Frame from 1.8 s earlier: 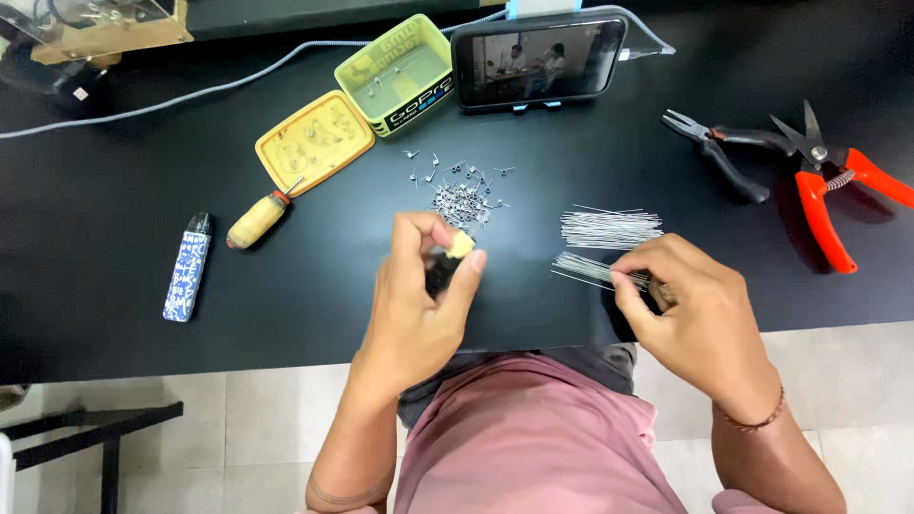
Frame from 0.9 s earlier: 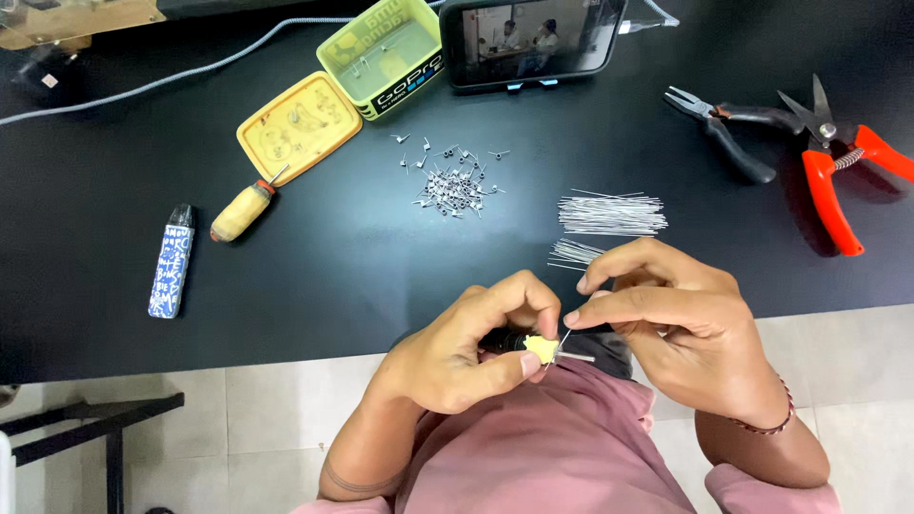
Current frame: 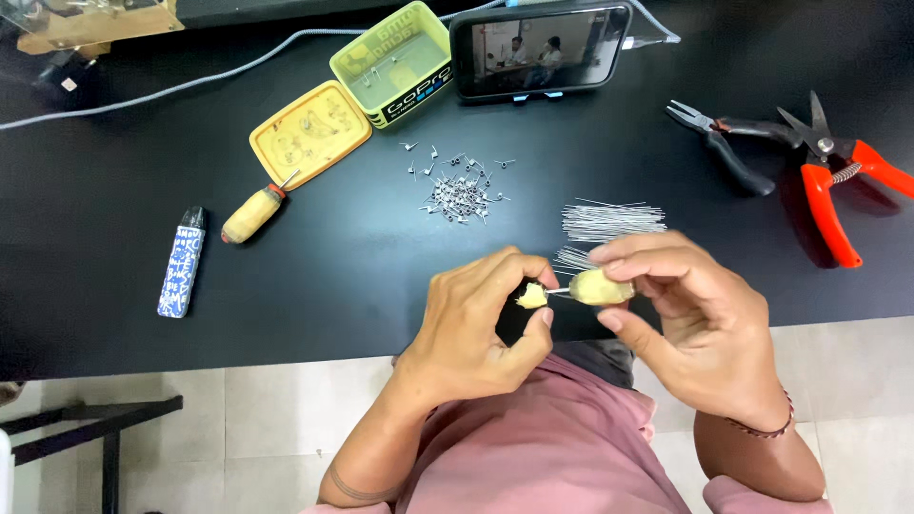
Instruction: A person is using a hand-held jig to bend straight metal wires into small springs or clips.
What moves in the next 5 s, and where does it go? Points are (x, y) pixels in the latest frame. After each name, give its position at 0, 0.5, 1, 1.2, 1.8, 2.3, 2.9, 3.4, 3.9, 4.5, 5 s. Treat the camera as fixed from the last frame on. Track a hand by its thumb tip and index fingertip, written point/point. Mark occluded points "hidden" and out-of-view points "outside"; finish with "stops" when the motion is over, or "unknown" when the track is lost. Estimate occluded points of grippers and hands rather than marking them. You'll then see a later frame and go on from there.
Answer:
black jig with yellow tip and metal pin: (528, 298) (541, 299) (546, 303) (549, 306) (553, 299) (550, 297) (541, 289) (451, 232) (460, 262) (537, 358) (537, 354)
wooden-handled winding tool: (601, 287) (585, 291) (586, 295) (589, 300) (587, 293) (583, 287) (584, 282) (658, 281) (661, 280) hidden hidden
thin metal wire: (565, 321) (568, 338) (559, 311) (563, 283) hidden hidden hidden hidden hidden hidden hidden
left hand: (542, 312)/(546, 290) (547, 313)/(549, 289) (548, 311)/(563, 283) (552, 312)/(550, 295) (547, 304)/(571, 277) (540, 297)/(576, 269) (542, 292)/(542, 280) (444, 244)/(441, 238) (479, 272)/(458, 250) (543, 368)/(552, 351) (546, 362)/(554, 346)
right hand: (605, 310)/(615, 279) (595, 307)/(599, 280) (592, 314)/(594, 278) (600, 282)/(616, 314) (610, 256)/(614, 313) (607, 249)/(601, 299) (595, 259)/(622, 284) (613, 275)/(610, 258) (627, 264)/(623, 271) (607, 310)/(584, 333) (621, 305)/(582, 323)

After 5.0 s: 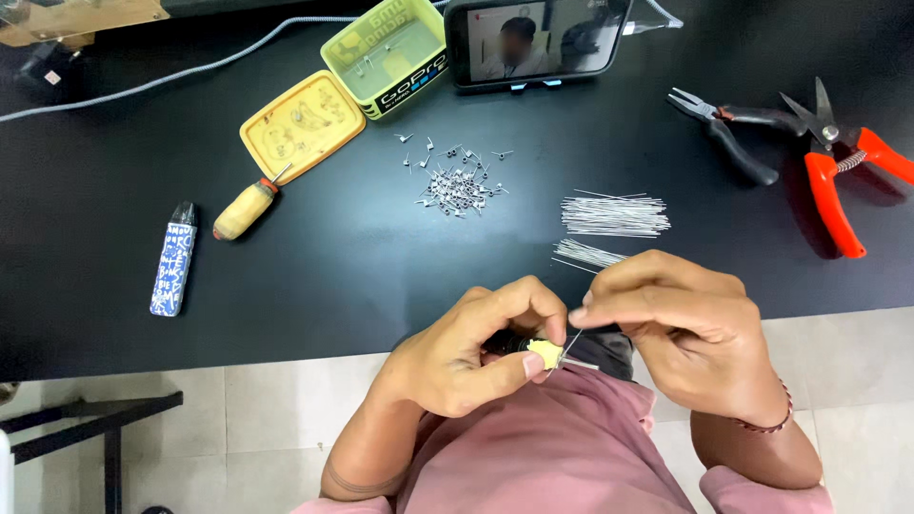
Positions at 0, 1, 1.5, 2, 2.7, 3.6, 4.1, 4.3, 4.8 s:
black jig with yellow tip and metal pin: (536, 350) (521, 297) (526, 298) (534, 296) (540, 296) (552, 296) (547, 289) stops
wooden-handled winding tool: hidden hidden (610, 288) (578, 290) (584, 295) (592, 291) (585, 282) stops
thin metal wire: (570, 344) (556, 309) hidden hidden (557, 256) (566, 271) hidden hidden hidden
left hand: (545, 359)/(552, 341) (527, 309)/(540, 289) (538, 311)/(546, 290) (546, 306)/(550, 286) (545, 307)/(579, 278) (550, 299)/(559, 282) (544, 290)/(551, 277) (542, 290)/(580, 256) (539, 280)/(538, 281)
right hand: (621, 299)/(581, 318) (593, 326)/(565, 306) (611, 313)/(625, 288) (592, 300)/(588, 287) (586, 314)/(590, 273) (609, 259)/(623, 303) (597, 264)/(594, 285) (601, 265)/(582, 272) (599, 253)/(601, 295)

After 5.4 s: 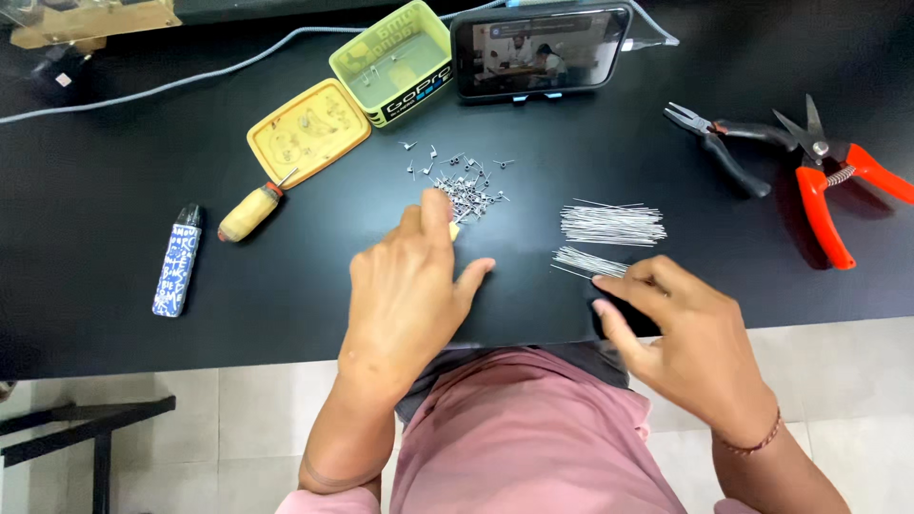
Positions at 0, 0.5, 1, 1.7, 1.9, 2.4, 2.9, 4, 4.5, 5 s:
black jig with yellow tip and metal pin: (454, 231) (475, 275) (538, 350) (533, 314) (523, 302) (537, 299) (555, 306) (556, 299) (553, 295) (549, 287)
wooden-handled winding tool: (604, 323) (619, 356) (618, 343) (618, 322) (618, 315) (597, 292) (598, 300) (591, 292) (588, 285) (587, 281)
thin metal wire: (574, 273) (564, 338) (569, 355) (554, 321) (560, 311) (564, 292) (568, 275) hidden hidden hidden
left hand: (488, 264)/(441, 230) (501, 294)/(471, 259) (549, 364)/(552, 344) (543, 326)/(556, 304) (527, 318)/(542, 294) (547, 318)/(555, 291) (555, 319)/(556, 290) (546, 304)/(577, 274) (545, 296)/(580, 265) (538, 285)/(556, 267)
right hand: (601, 304)/(595, 279) (590, 338)/(593, 341) (602, 318)/(582, 335) (578, 335)/(568, 330) (605, 329)/(580, 316) (606, 308)/(603, 275) (604, 288)/(627, 309) (613, 255)/(618, 296) (607, 246)/(598, 290) (604, 247)/(611, 308)

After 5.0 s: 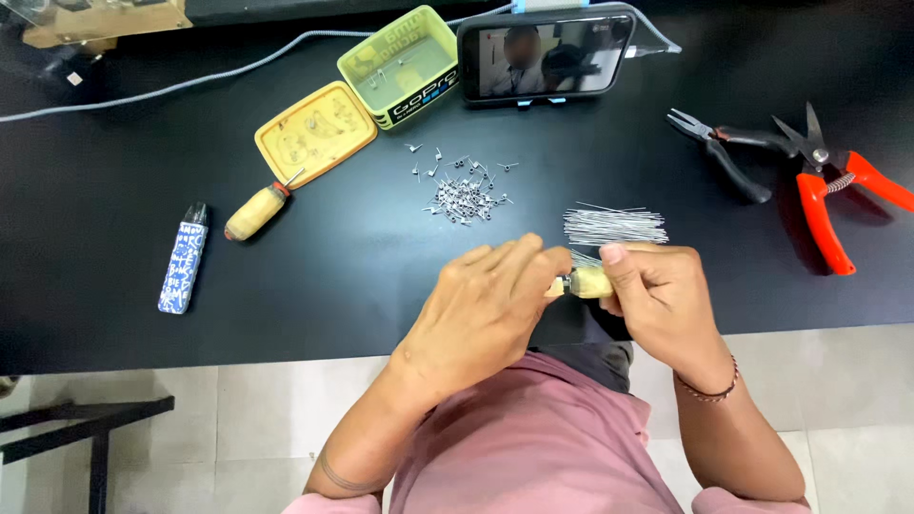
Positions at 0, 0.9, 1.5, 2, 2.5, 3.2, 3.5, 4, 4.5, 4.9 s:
black jig with yellow tip and metal pin: (554, 288) (477, 254) (546, 348) (544, 322) (528, 297) (550, 294) (566, 300) stops
wooden-handled winding tool: (591, 283) (669, 282) hidden hidden (619, 282) (593, 288) stops
thin metal wire: hidden hidden (574, 349) (570, 329) (567, 309) (570, 336) (572, 335) (576, 333) hidden hidden
left hand: (542, 286)/(560, 269) (494, 269)/(475, 244) (557, 361)/(561, 345) (550, 335)/(561, 313) (538, 312)/(546, 290) (556, 309)/(559, 284) (564, 308)/(594, 273) (562, 309)/(570, 274) (557, 302)/(592, 265) (552, 299)/(595, 268)
right hand: (608, 249)/(614, 309) (638, 268)/(631, 272) (604, 309)/(585, 325) (608, 304)/(582, 314) (627, 301)/(624, 286) (596, 293)/(607, 281) (610, 279)/(595, 297) (609, 266)/(611, 288) (605, 280)/(584, 284) (614, 252)/(606, 311)

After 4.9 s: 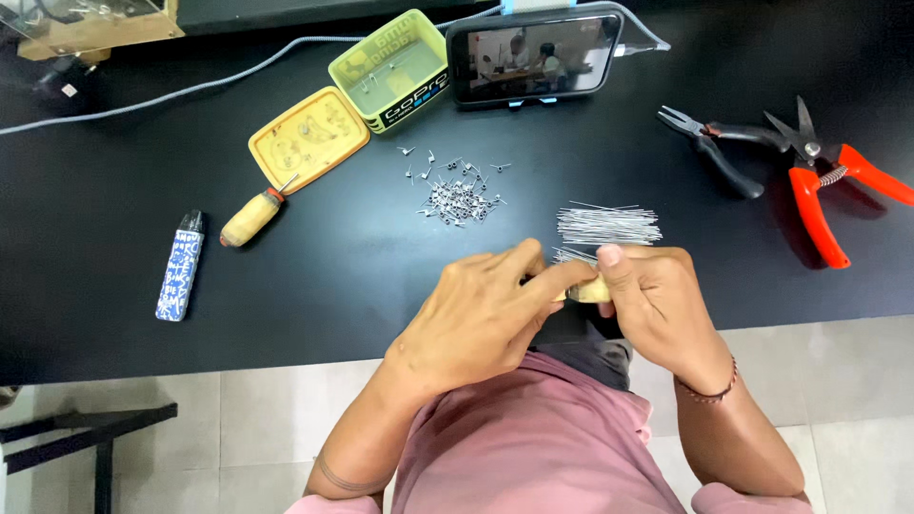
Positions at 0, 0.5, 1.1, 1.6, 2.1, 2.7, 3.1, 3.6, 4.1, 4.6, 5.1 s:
black jig with yellow tip and metal pin: (558, 297) (559, 296) (548, 287) (458, 230) (481, 279) (542, 347) (543, 345) (529, 299) (536, 294) (545, 296) (554, 297)
wooden-handled winding tool: (590, 290) (593, 286) (588, 280) (662, 284) (672, 284) (667, 333) (662, 330) (646, 326) (608, 284) (588, 289) (594, 291)
thin metal wire: hidden hidden hidden hidden hidden (575, 343) (574, 338) (558, 305) (567, 321) (576, 337) (567, 314)
left hand: (547, 299)/(588, 268) (551, 296)/(584, 268) (550, 291)/(538, 292) (425, 256)/(439, 241) (503, 287)/(475, 265) (552, 356)/(556, 342) (550, 352)/(555, 336) (532, 312)/(547, 292) (546, 307)/(552, 288) (555, 310)/(558, 288) (554, 304)/(564, 278)
right hand: (607, 251)/(601, 310) (613, 247)/(603, 299) (596, 255)/(596, 299) (621, 269)/(616, 268) (638, 269)/(633, 272) (615, 303)/(586, 321) (608, 300)/(583, 323) (590, 324)/(562, 306) (604, 312)/(614, 272) (595, 303)/(597, 275) (595, 310)/(603, 280)

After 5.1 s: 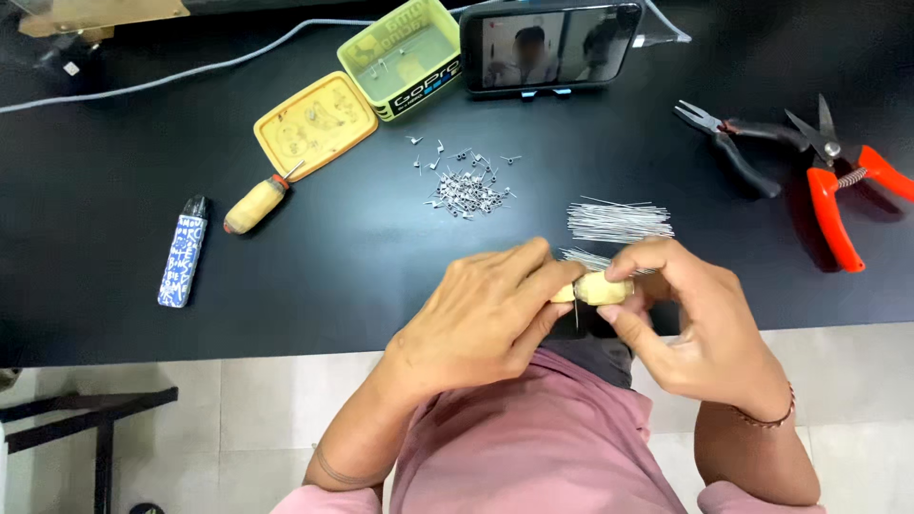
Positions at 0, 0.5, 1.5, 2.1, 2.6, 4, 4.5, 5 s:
black jig with yellow tip and metal pin: (563, 294) (560, 286) (552, 278) (506, 241) (472, 245) (535, 290) (548, 288) (561, 292)
wooden-handled winding tool: (603, 288) (599, 280) (594, 272) (670, 259) (672, 285) hidden (609, 279) (603, 286)
thin metal wire: hidden hidden hidden hidden hidden (575, 306) (576, 292) (583, 329)
left hand: (563, 301)/(574, 275) (560, 292)/(573, 267) (554, 285)/(560, 262) (497, 253)/(501, 239) (485, 260)/(471, 238) (537, 306)/(555, 285) (557, 305)/(566, 281) (564, 307)/(566, 281)
right hand: (603, 308)/(613, 278) (601, 295)/(608, 270) (606, 274)/(614, 269) (649, 261)/(628, 242) (641, 270)/(634, 275) (602, 320)/(574, 301) (614, 301)/(616, 268) (612, 292)/(615, 278)

